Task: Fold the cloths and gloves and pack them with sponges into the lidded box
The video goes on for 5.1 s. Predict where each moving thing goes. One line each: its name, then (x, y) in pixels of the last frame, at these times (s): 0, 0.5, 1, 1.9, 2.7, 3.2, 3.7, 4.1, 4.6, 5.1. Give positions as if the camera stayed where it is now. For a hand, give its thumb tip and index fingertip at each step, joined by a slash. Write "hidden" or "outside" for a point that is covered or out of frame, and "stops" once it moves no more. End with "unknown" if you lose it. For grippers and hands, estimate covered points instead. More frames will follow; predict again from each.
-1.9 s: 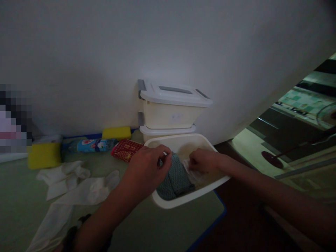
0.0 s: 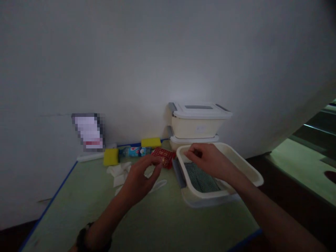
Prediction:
yellow and green sponge: (111, 157) (111, 157) (111, 157) (111, 158) (128, 181) (135, 176) (136, 177) (136, 178) (163, 157) (207, 149)
left hand: (161, 167)/(162, 167) (117, 182)/(122, 179) (117, 180)/(121, 174) (115, 165)/(113, 155) (116, 173)/(118, 171) (120, 174)/(123, 173) (130, 187)/(128, 166) (130, 188)/(126, 172) (144, 172)/(145, 163) (194, 164)/(190, 159)
right hand: (187, 153)/(195, 162) (139, 178)/(138, 182) (143, 180)/(138, 178) (142, 183)/(139, 177) (141, 183)/(139, 165) (143, 180)/(139, 167) (141, 182)/(139, 166) (135, 186)/(137, 170) (165, 166)/(164, 150) (213, 154)/(211, 142)

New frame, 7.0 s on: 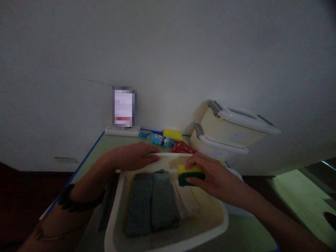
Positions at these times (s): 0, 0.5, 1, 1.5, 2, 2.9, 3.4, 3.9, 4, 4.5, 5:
yellow and green sponge: (191, 175) (180, 175) (186, 202) (185, 202) (184, 196) (175, 175) (184, 181) (179, 177) (179, 177) (177, 178) (175, 179)
cream plastic box: (168, 203) (169, 204) (168, 206) (168, 208) (168, 209) (168, 209) (167, 209) (167, 195) (167, 196) (168, 205) (168, 206)
right hand: (190, 179)/(187, 171) (183, 172)/(179, 169) (186, 195)/(184, 195) (185, 196)/(184, 197) (186, 189)/(183, 188) (181, 175)/(178, 175) (187, 171)/(180, 171) (181, 168)/(176, 166) (183, 169)/(178, 168) (185, 181)/(180, 186) (182, 181)/(180, 185)

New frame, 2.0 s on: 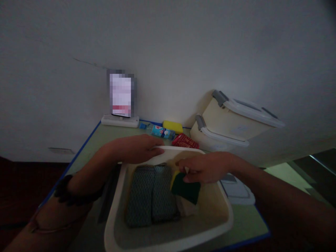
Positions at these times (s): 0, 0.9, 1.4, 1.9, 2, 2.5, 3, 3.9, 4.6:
yellow and green sponge: (185, 187) (175, 166) (185, 173) (180, 169) (180, 169) (178, 170) (176, 170) (178, 171) (180, 157)
cream plastic box: (169, 200) (169, 199) (168, 200) (169, 187) (168, 188) (169, 196) (169, 197) (170, 198) (164, 172)
left hand: (164, 151)/(162, 156) (163, 150)/(160, 157) (163, 150)/(161, 155) (162, 148)/(163, 149) (163, 148)/(164, 149) (163, 150)/(165, 152) (164, 150)/(165, 151) (160, 153)/(155, 154) (154, 134)/(152, 137)
right hand: (187, 180)/(185, 180) (182, 167)/(179, 167) (188, 163)/(181, 163) (182, 159)/(177, 158) (184, 161)/(179, 160) (186, 173)/(181, 177) (182, 172)/(180, 176) (184, 174)/(184, 174) (184, 149)/(183, 152)

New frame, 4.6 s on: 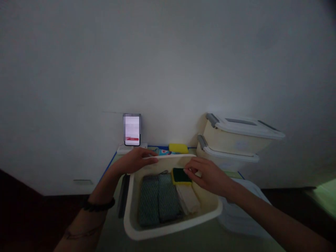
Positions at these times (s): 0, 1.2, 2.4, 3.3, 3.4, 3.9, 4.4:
yellow and green sponge: (178, 148) (175, 148) (184, 164) (183, 159) (186, 160) (186, 164) (183, 166)
left hand: (158, 160)/(158, 162) (159, 153)/(157, 161) (169, 171)/(173, 138) (168, 177)/(170, 144) (168, 177)/(172, 144) (168, 179)/(173, 149) (170, 179)/(174, 152)
right hand: (187, 171)/(187, 174) (177, 150)/(177, 146) (193, 155)/(186, 152) (194, 175)/(190, 143) (195, 175)/(191, 144) (197, 176)/(192, 149) (184, 184)/(180, 149)

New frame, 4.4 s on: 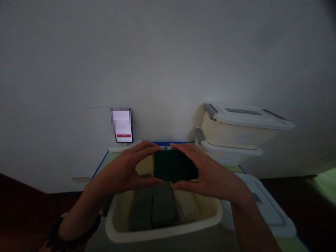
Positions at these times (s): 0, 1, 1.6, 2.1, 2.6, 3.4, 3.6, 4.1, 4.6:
yellow and green sponge: (175, 166) (184, 173) (182, 188) (171, 208) (168, 212) (176, 206) stops
cream plastic box: (164, 200) (164, 200) (163, 211) (160, 216) (159, 215) (165, 197) (164, 197) stops
white lid with grey handle: (253, 200) (253, 200) (253, 200) (253, 200) (253, 200) (253, 200) (253, 200) (244, 200) (243, 202)
left hand: (159, 182)/(164, 151) (154, 178)/(158, 149) (151, 161)/(155, 160) (150, 163)/(156, 162) (150, 163)/(156, 163) (148, 165)/(145, 156) stops
right hand: (176, 188)/(171, 147) (188, 187)/(177, 153) (188, 214)/(174, 167) (178, 242)/(169, 191) (175, 225)/(168, 200) (213, 178)/(205, 163) (218, 181)/(209, 174) (246, 197)/(229, 186) (241, 200)/(228, 190)

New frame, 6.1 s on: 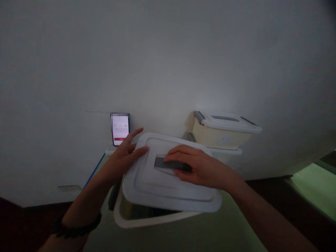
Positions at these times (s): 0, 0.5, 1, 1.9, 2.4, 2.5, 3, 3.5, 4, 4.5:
cream plastic box: (160, 208) (160, 208) (161, 192) (164, 191) stops
white lid with grey handle: (172, 170) (198, 162) (238, 190) (224, 195) stops
clear bottle with blue label: (157, 151) (157, 151) (157, 151) (157, 151) (152, 152) (152, 152) (163, 142) (171, 149) (161, 161) (168, 158)
left hand: (147, 145)/(142, 131) (146, 142)/(148, 132) (154, 159)/(154, 157) (132, 149)/(131, 154) (134, 151)/(135, 157) (134, 150)/(135, 156) (140, 144)/(137, 128) (147, 144)/(152, 144) (132, 138)/(139, 150) (150, 151)/(147, 151)
right hand: (180, 169)/(166, 160) (219, 145)/(218, 136) (251, 178)/(245, 171) (174, 149)/(171, 147) unknown

